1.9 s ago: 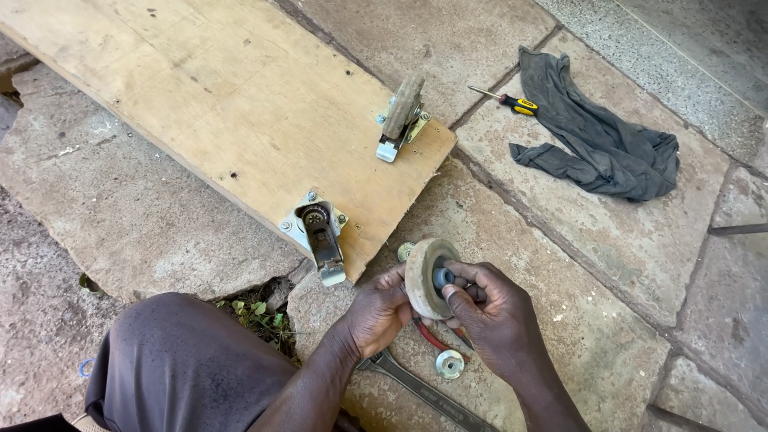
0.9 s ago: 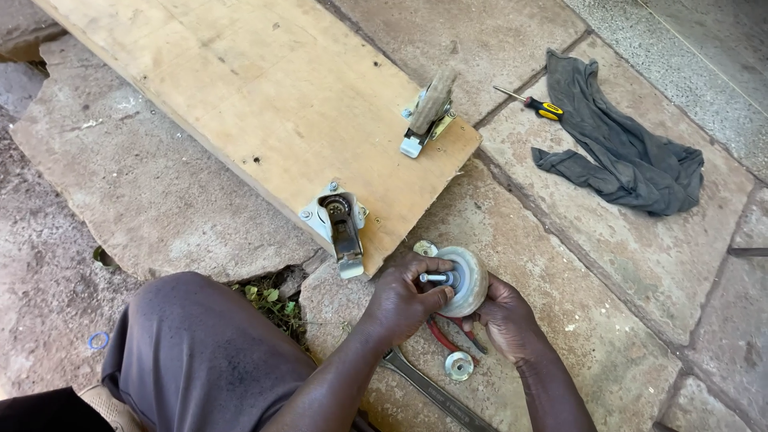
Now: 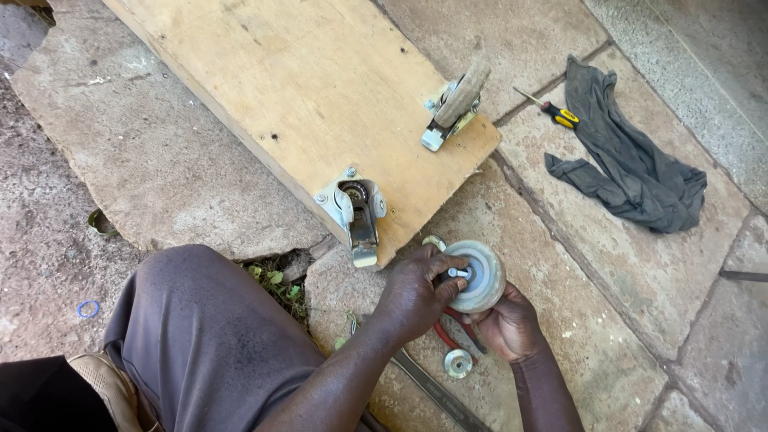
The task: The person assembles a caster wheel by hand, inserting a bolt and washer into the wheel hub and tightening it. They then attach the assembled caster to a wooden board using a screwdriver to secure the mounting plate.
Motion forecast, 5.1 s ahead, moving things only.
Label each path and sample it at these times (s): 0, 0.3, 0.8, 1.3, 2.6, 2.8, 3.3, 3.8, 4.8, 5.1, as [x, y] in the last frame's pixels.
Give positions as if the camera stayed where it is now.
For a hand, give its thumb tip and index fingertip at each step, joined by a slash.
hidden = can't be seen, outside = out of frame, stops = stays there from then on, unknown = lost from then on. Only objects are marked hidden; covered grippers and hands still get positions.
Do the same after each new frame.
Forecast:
grey caster wheel: [474, 276] [465, 273] [461, 265] [463, 262] [473, 265] [470, 266] [458, 266] [451, 266] [492, 291] [489, 291]
steel axle bolt: [458, 274] [451, 266] [443, 260] [443, 260] [455, 262] [451, 262] [439, 267] [432, 267] [474, 286] [472, 288]
left hand: [463, 283]/[466, 262] [457, 276]/[457, 258] [455, 269]/[455, 250] [451, 267]/[455, 249] [458, 273]/[459, 247] [456, 272]/[457, 249] [445, 277]/[444, 256] [436, 279]/[439, 258] [466, 291]/[479, 282] [470, 293]/[481, 284]
right hand: [481, 292]/[474, 284] [473, 289]/[463, 268] [467, 275]/[463, 254] [467, 279]/[463, 250] [477, 285]/[473, 254] [476, 283]/[473, 256] [465, 279]/[462, 252] [462, 274]/[454, 259] [499, 297]/[493, 284] [501, 296]/[493, 280]

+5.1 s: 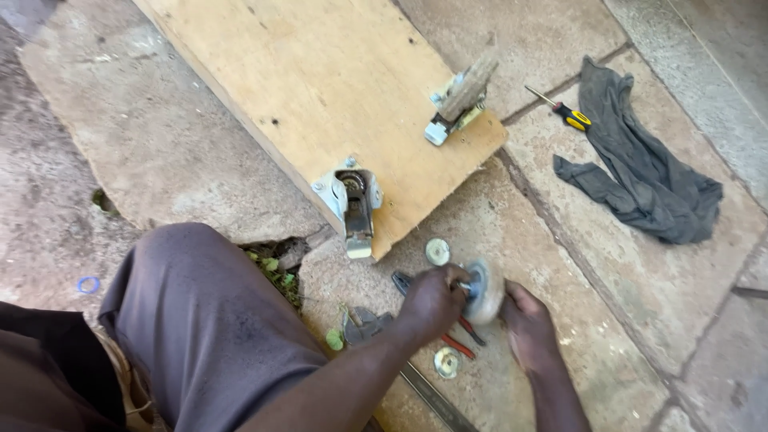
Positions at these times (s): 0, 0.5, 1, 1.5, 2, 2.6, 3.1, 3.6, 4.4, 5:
grey caster wheel: [482, 290] [495, 306] [496, 305] [490, 282] [499, 304] [492, 303] [507, 309] [505, 310] [474, 299] [461, 290]
steel axle bolt: [464, 287] [483, 302] [486, 301] [488, 302] [490, 303] [480, 303] [492, 310] hidden hidden hidden
left hand: [462, 291]/[474, 282] [473, 311]/[487, 303] [477, 301]/[487, 293] [476, 291]/[482, 283] [487, 313]/[481, 293] [478, 309]/[480, 292] [482, 317]/[494, 298] [473, 302]/[483, 295] [455, 266]/[463, 266] [446, 273]/[452, 274]
right hand: [495, 296]/[487, 280] [511, 309]/[502, 296] [508, 319]/[506, 299] [507, 298]/[501, 282] [512, 314]/[508, 291] [503, 308]/[504, 297] [494, 319]/[516, 299] [493, 309]/[522, 289] [448, 311]/[478, 271] [473, 288]/[467, 274]

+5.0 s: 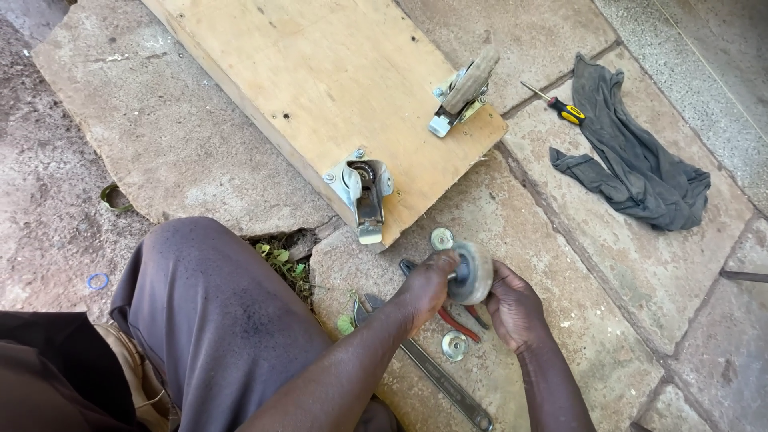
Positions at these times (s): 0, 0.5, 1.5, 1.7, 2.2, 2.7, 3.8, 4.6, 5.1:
grey caster wheel: [469, 272] [467, 279] [470, 278] [471, 277] [470, 273] [460, 271] [490, 284] [467, 266] [466, 268]
steel axle bolt: hidden [449, 274] [457, 272] [456, 273] [457, 257] [461, 251] hidden hidden hidden
round metal cap washer: [442, 239] [442, 239] [442, 239] [442, 239] [442, 239] hidden [441, 239] [447, 249] [455, 261]
left hand: [455, 256]/[460, 257] [446, 278]/[451, 271] [457, 282]/[460, 274] [457, 281]/[462, 280] [463, 264]/[466, 248] [460, 245]/[479, 225] [443, 246]/[432, 231] [452, 257]/[441, 252] [462, 271]/[455, 260]
right hand: [480, 270]/[474, 257] [479, 272]/[475, 266] [494, 277]/[485, 270] [478, 281]/[480, 268] [479, 279]/[481, 267] [470, 273]/[471, 265] [501, 290]/[499, 278] [468, 270]/[477, 263] [465, 264]/[476, 261]

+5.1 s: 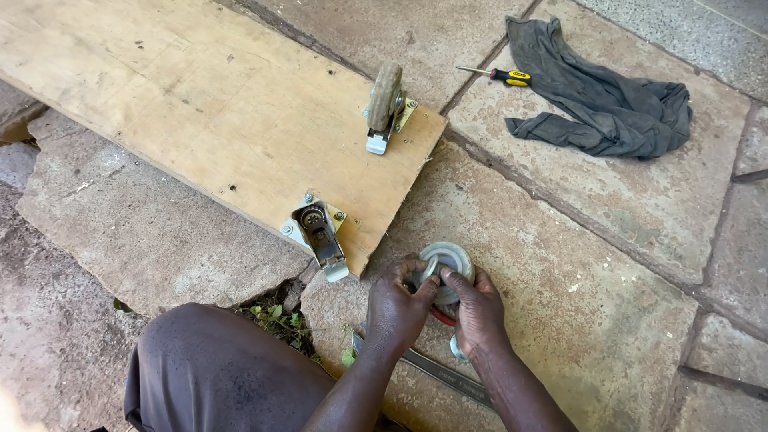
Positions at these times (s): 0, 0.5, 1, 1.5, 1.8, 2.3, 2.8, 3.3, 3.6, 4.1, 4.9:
steel axle bolt: hidden hidden hidden [400, 274] [410, 263] [426, 272] [423, 274] [423, 273] [421, 273] [416, 270] hidden
round metal cap washer: [428, 269] [433, 273] [435, 277] [445, 272] [442, 273] [441, 273] [440, 272] [441, 274] [443, 274] [433, 269] [416, 263]
left hand: [433, 279]/[426, 270] [432, 277]/[427, 274] [414, 280]/[425, 275] [405, 277]/[414, 258] [428, 268]/[425, 250] [430, 275]/[426, 268] [427, 275]/[424, 270] [424, 275]/[419, 272] [420, 276]/[417, 272] [418, 270]/[411, 267] [426, 269]/[422, 264]
right hand: [440, 269]/[453, 261] [441, 267]/[449, 256] [438, 276]/[444, 260] [446, 273]/[456, 258] [441, 273]/[453, 258] [440, 275]/[452, 256] [440, 268]/[454, 257] [458, 261]/[456, 261] [460, 274]/[463, 270] [451, 266]/[455, 254] [428, 270]/[454, 241]

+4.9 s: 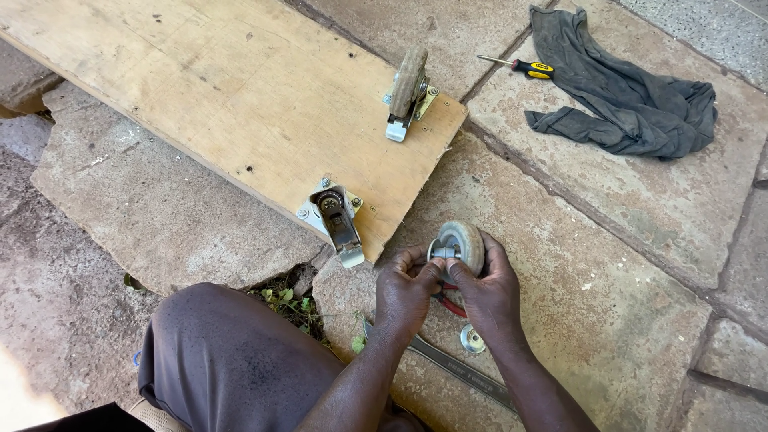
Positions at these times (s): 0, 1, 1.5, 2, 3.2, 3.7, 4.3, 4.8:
grey caster wheel: [461, 251] [422, 252] [431, 253] [434, 253] [429, 259] [435, 258] [437, 247] [448, 248]
steel axle bolt: hidden [433, 250] [439, 251] [442, 251] hidden [447, 260] [451, 263] hidden
round metal cap washer: [472, 338] [472, 338] [472, 338] [472, 338] [448, 256] [451, 260] [448, 259] [456, 262]
left hand: [442, 259]/[438, 254] [429, 253]/[414, 253] [426, 252]/[424, 256] [426, 245]/[430, 248] [421, 238]/[432, 250] [428, 239]/[437, 252] [450, 265]/[434, 245] [444, 273]/[440, 242]
right hand: [446, 260]/[473, 232] [486, 267]/[481, 244] [463, 265]/[462, 246] [478, 319]/[482, 315] [454, 261]/[454, 239] [461, 259]/[459, 248] [460, 257]/[462, 246] [468, 265]/[471, 252]

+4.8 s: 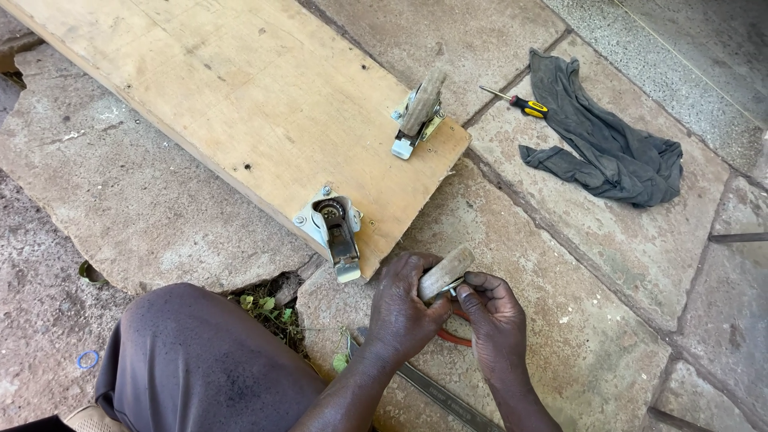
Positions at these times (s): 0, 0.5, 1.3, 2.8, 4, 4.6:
grey caster wheel: [445, 272] [458, 274] [429, 273] stops
round metal cap washer: [451, 287] [446, 281] [438, 273] [438, 269] [442, 277] [443, 280]
left hand: [442, 297]/[441, 266] [452, 298]/[452, 258] [437, 278]/[428, 263] [422, 254]/[424, 264] [429, 266]/[427, 258] [430, 267]/[425, 265]
right hand: [462, 290]/[466, 277] [464, 287]/[468, 266] [482, 289]/[478, 280] [450, 274]/[445, 259] [452, 273]/[460, 294] [448, 283]/[454, 293]

